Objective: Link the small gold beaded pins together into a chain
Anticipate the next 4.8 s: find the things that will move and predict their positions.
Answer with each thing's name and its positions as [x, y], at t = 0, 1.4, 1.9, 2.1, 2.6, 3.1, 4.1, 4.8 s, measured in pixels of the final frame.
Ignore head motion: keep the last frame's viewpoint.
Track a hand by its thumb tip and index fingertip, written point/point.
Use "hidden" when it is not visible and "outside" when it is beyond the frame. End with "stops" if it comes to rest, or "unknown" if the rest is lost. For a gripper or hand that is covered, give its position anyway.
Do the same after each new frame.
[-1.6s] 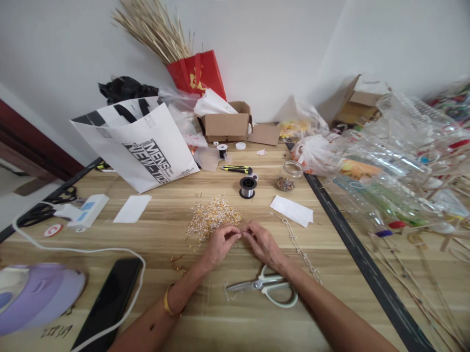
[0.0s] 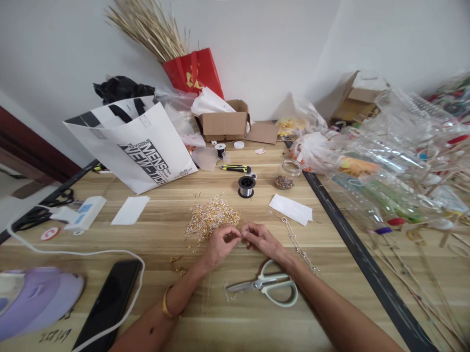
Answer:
left hand: [240, 238]/[242, 239] [239, 232]/[238, 235] [238, 232]/[234, 235] [236, 231]/[233, 235] [235, 230]/[233, 233] [242, 237]/[239, 236] [239, 236]/[236, 237] [240, 234]/[237, 240]
right hand: [241, 232]/[245, 239] [242, 234]/[244, 237] [245, 234]/[249, 237] [246, 236]/[251, 238] [248, 234]/[251, 237] [246, 235]/[245, 237] [276, 281]/[266, 279] [280, 297]/[266, 289]

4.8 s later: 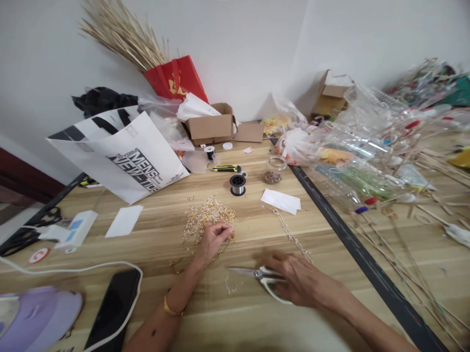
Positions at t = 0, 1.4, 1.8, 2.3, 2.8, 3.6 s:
white-handled scissors: [264, 275] [258, 262] [255, 258] [254, 259] [256, 255] [258, 255]
right hand: [276, 282]/[264, 276] [262, 255]/[251, 265] [256, 255]/[249, 264] [252, 261]/[248, 262] [253, 261]/[251, 263] [254, 260]/[252, 263]

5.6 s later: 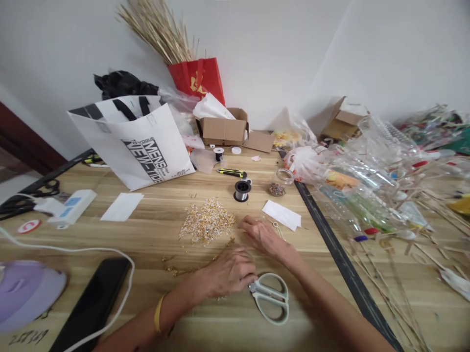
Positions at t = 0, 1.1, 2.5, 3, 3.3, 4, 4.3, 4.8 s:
gold beaded chain: [184, 271] [176, 266] [218, 256] [220, 256] [220, 256] [222, 257] [223, 256] [230, 253]
left hand: [258, 280]/[250, 283] [223, 250]/[222, 256] [191, 267]/[192, 272] [190, 267]/[189, 275] [189, 268]/[188, 275] [183, 269]/[186, 271] [175, 272]/[180, 269] [174, 269]/[181, 263]
right hand: [248, 233]/[243, 233] [244, 245]/[241, 248] [251, 240]/[252, 245] [260, 239]/[261, 243] [262, 239]/[263, 243] [264, 242]/[261, 249] [270, 239]/[266, 245] [285, 230]/[281, 235]

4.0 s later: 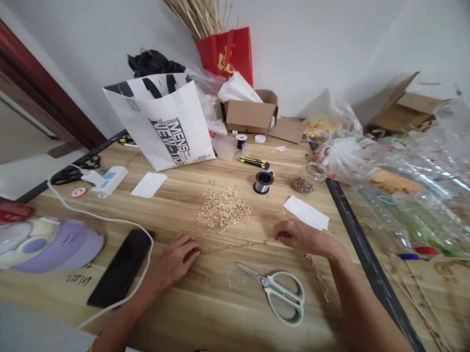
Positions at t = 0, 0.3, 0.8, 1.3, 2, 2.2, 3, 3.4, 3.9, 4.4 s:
gold beaded chain: [236, 245] [237, 245] [245, 243] [247, 242] [249, 241] [255, 239] [248, 238] [252, 238] [229, 251] [240, 247]
left hand: [198, 250]/[201, 252] [191, 252]/[196, 249] [190, 249]/[197, 244] [191, 246]/[196, 245] [195, 244]/[193, 251] [203, 240]/[202, 248] [213, 245]/[218, 245] [223, 267]/[224, 266] [217, 261]/[214, 272] [212, 261]/[211, 269]
right hand: [283, 239]/[278, 245] [291, 237]/[284, 242] [309, 230]/[303, 234] [312, 228]/[305, 234] [316, 226]/[312, 230] [323, 219]/[318, 224] [290, 245]/[289, 253] [218, 260]/[220, 261] [241, 245]/[241, 249] [271, 232]/[272, 238]

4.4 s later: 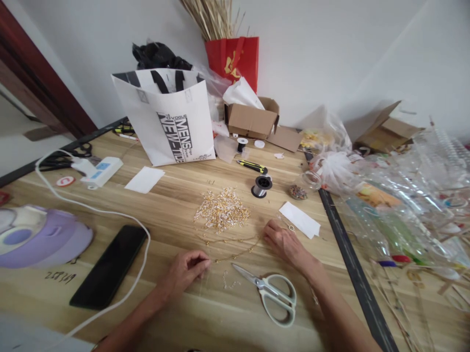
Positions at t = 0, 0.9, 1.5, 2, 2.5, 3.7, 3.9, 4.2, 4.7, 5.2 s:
gold beaded chain: [239, 248] [235, 249] [233, 248] [233, 248] [233, 248] [233, 248] [230, 247] stops
left hand: [211, 261]/[208, 269] [206, 263]/[208, 269] [206, 261]/[208, 267] [205, 259]/[207, 266] [205, 260]/[206, 266] [202, 259]/[205, 264] [201, 260]/[203, 264] [197, 259]/[200, 265] [190, 253]/[194, 257] [200, 255]/[201, 259]
right hand: [268, 235]/[268, 241] [268, 238]/[267, 243] [274, 236]/[275, 242] [282, 233]/[281, 236] [265, 239]/[265, 244] [283, 239]/[280, 242] [270, 249]/[258, 239] [269, 257]/[257, 245] [268, 257]/[261, 253] [271, 259]/[257, 247]

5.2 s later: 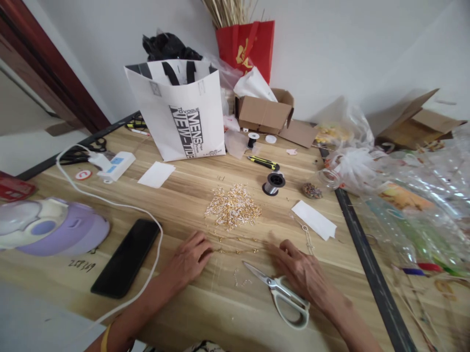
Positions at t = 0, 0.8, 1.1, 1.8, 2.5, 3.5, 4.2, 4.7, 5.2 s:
gold beaded chain: [239, 245] [240, 245] [246, 245] [254, 248] hidden [254, 236] stops
left hand: [211, 252]/[212, 255] [206, 252]/[212, 250] [208, 257]/[215, 257] [216, 262]/[221, 264] [281, 245]/[281, 247] [246, 233]/[249, 237] [238, 218]/[240, 224] [233, 215]/[235, 220] [232, 216]/[233, 218]
right hand: [284, 259]/[269, 246] [286, 260]/[272, 249] [290, 259]/[278, 247] [301, 259]/[292, 256] [186, 288]/[170, 271] unknown

